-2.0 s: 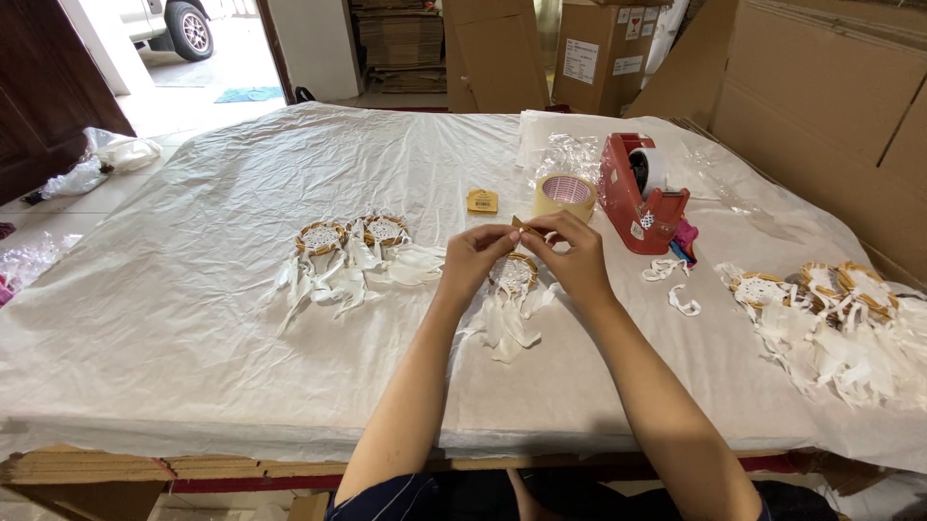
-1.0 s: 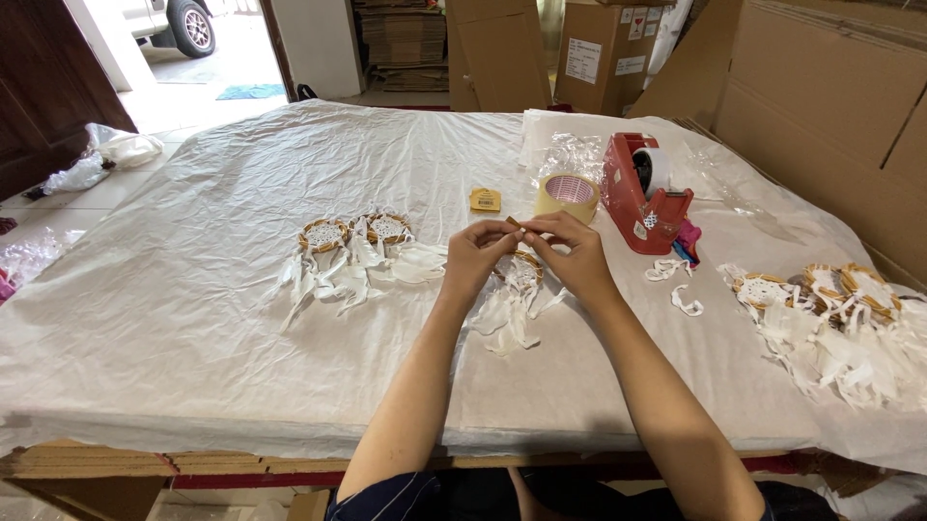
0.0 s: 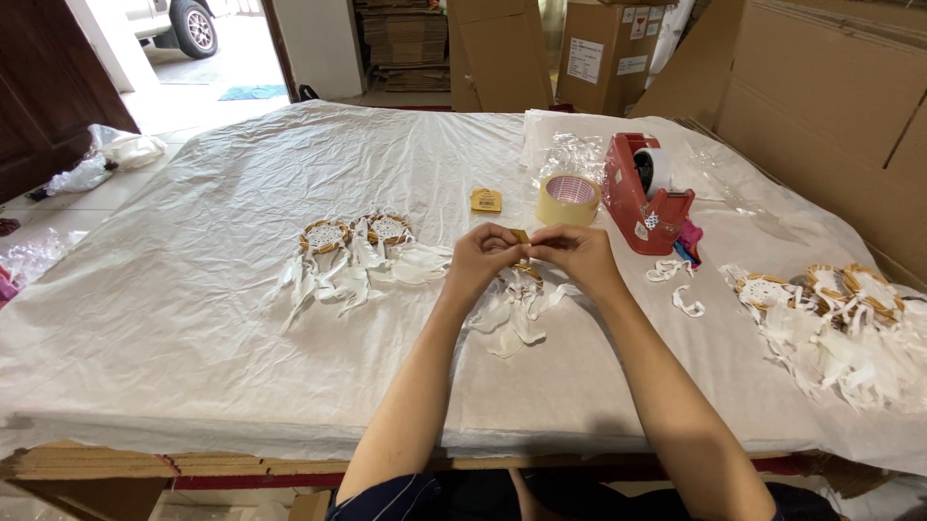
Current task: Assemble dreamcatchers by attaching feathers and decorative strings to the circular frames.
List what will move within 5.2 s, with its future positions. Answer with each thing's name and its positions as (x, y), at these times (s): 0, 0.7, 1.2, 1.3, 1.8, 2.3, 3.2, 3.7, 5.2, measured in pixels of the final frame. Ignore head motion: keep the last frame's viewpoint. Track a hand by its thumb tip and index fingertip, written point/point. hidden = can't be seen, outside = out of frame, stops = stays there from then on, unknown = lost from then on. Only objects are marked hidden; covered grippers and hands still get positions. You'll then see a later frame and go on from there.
yellow barcode tag: (519, 237) (520, 234) (523, 235) (524, 234) (515, 238) (509, 232) (521, 226) (519, 231) (533, 258)
left hand: (527, 251)/(517, 239) (534, 254)/(525, 241) (533, 255)/(528, 242) (531, 252)/(527, 241) (530, 251)/(524, 242) (524, 248)/(510, 240) (534, 252)/(526, 233) (533, 247)/(527, 238) (525, 277)/(539, 247)
right hand: (524, 255)/(529, 238) (528, 254)/(531, 241) (532, 253)/(534, 243) (534, 251)/(535, 240) (531, 256)/(529, 237) (521, 253)/(520, 234) (538, 232)/(538, 220) (537, 235)/(538, 222) (553, 223)/(550, 214)

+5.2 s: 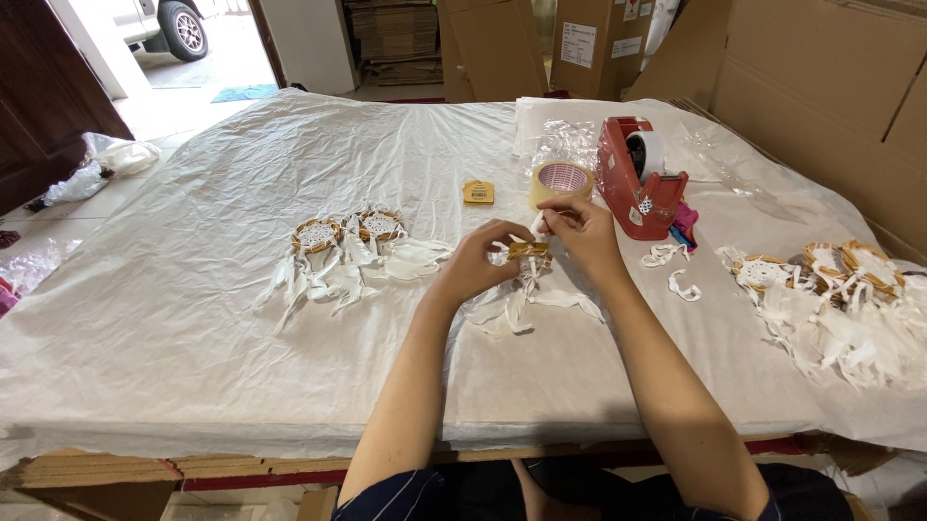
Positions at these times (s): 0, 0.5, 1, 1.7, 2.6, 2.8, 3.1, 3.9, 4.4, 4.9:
small dreamcatcher with white feathers: (529, 265) (523, 255) (511, 251) (511, 253) (514, 260) (519, 257) stops
left hand: (519, 268)/(532, 237) (519, 254)/(518, 233) (518, 228)/(515, 220) (520, 235)/(513, 227) (509, 224)/(504, 207) (516, 228)/(512, 205) (507, 229)/(507, 206) (517, 228)/(518, 216) (517, 236)/(515, 226) (513, 239)/(518, 223)
right hand: (547, 212)/(543, 203) (533, 218)/(535, 203) (520, 234)/(521, 215) (525, 223)/(531, 205) (504, 247)/(508, 224) (512, 242)/(518, 218) (518, 229)/(516, 216) (527, 218)/(531, 208) stops

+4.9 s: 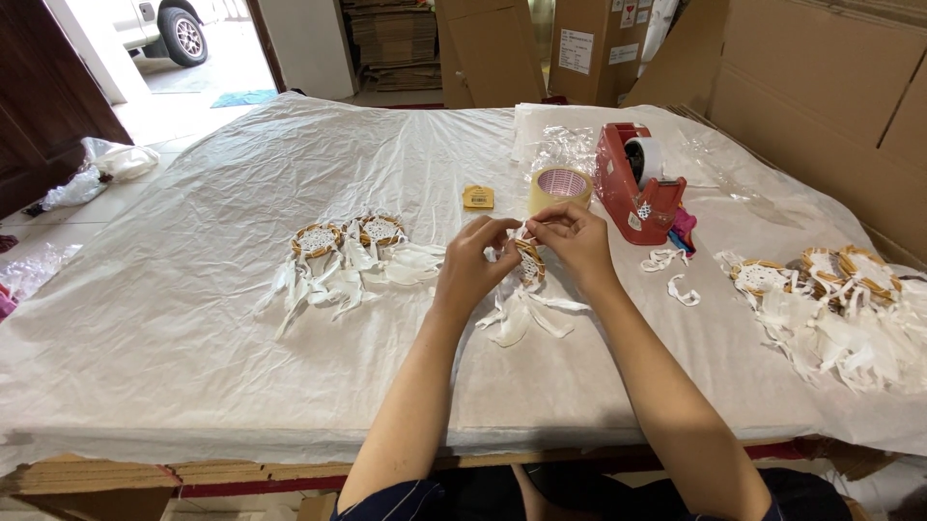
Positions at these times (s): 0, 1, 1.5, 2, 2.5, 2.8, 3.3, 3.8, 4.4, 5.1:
right hand: (528, 224)/(539, 212) (526, 225)/(535, 212) (520, 229)/(530, 212) (519, 227)/(527, 212) (515, 236)/(525, 213) (517, 235)/(525, 210) (522, 228)/(529, 208) (520, 230)/(524, 220) (538, 214)/(541, 209) (549, 207)/(550, 201)

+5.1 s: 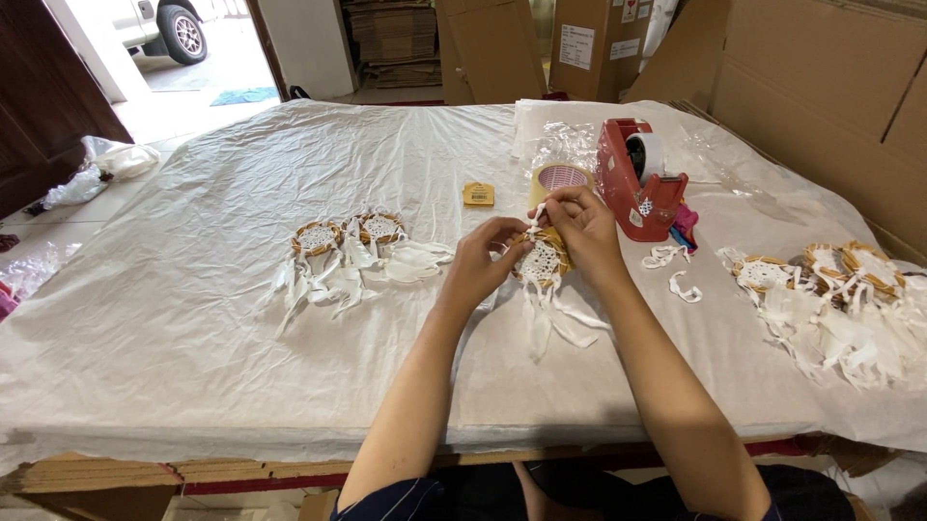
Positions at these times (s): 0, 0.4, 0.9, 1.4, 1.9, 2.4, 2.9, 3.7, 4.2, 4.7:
small dreamcatcher with white feathers: (539, 259) (538, 261) (535, 259) (529, 244) (523, 241) (520, 246) (513, 246) (517, 240) (520, 240) (523, 249)
left hand: (533, 245)/(527, 225) (536, 253)/(532, 237) (533, 249)/(531, 233) (522, 241)/(507, 221) (517, 244)/(504, 221) (513, 238)/(497, 212) (503, 228)/(497, 215) (509, 235)/(504, 208) (504, 228)/(506, 210) (511, 233)/(507, 224)
right hand: (549, 204)/(551, 198) (540, 213)/(549, 197) (547, 204)/(555, 192) (534, 223)/(544, 207) (530, 223)/(541, 209) (538, 219)/(547, 213) (533, 220)/(544, 216) (538, 215)/(550, 210) (538, 216)/(547, 211) (535, 224)/(544, 207)

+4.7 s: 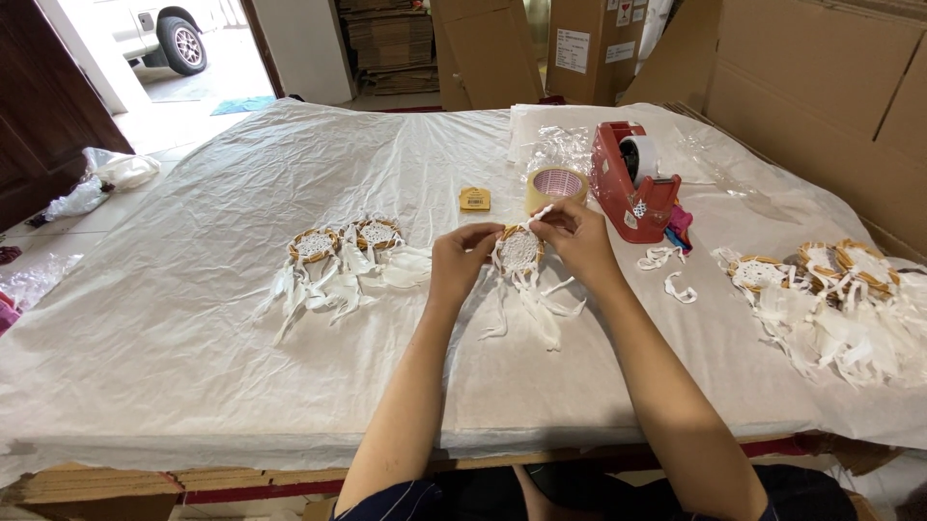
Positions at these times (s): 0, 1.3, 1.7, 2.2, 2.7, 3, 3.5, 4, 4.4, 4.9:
small dreamcatcher with white feathers: (517, 250) (528, 245) (524, 258) (535, 269) (538, 270) (540, 267) (530, 254) stops
yellow barcode tag: hidden (513, 226) (502, 241) (512, 252) (514, 254) (516, 253) (505, 242) stops
left hand: (505, 235)/(502, 226) (518, 235)/(502, 219) (524, 247)/(506, 216) (534, 267)/(525, 219) (540, 264)/(534, 230) (544, 265)/(536, 231) (533, 246)/(520, 224) stops
right hand: (529, 226)/(538, 209) (534, 216)/(541, 204) (518, 225)/(528, 212) (531, 219)/(539, 206) (541, 211)/(547, 202) (547, 205)/(554, 199) (540, 211)/(541, 195) (530, 217)/(536, 216) (534, 214)/(543, 220) (533, 208)/(539, 214)

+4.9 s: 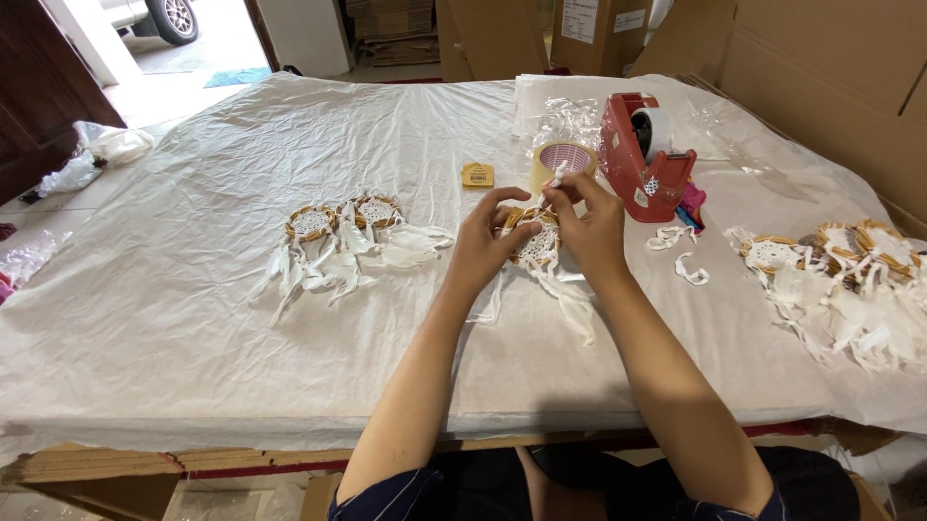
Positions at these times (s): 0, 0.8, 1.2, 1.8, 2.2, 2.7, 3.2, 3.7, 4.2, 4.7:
small dreamcatcher with white feathers: (536, 239) (533, 244) (531, 252) (538, 230) (519, 211) (508, 219) (507, 211) (512, 210) (521, 208) (531, 229)
yellow barcode tag: (511, 220) hidden hidden (518, 215) (494, 190) hidden hidden hidden hidden hidden
left hand: (539, 230)/(526, 198) (536, 218)/(533, 210) (542, 229)/(538, 214) (539, 228)/(528, 212) (504, 197)/(493, 182) (502, 195)/(495, 185) (491, 191)/(486, 181) (496, 192)/(490, 183) (507, 198)/(489, 178) (526, 226)/(518, 210)
right hand: (541, 185)/(547, 191) (528, 198)/(533, 203) (537, 190)/(542, 200) (546, 180)/(545, 180) (548, 181)/(532, 180) (524, 216)/(525, 192) (523, 208)/(524, 199) (537, 203)/(530, 194) (535, 199)/(540, 179) (531, 199)/(539, 185)

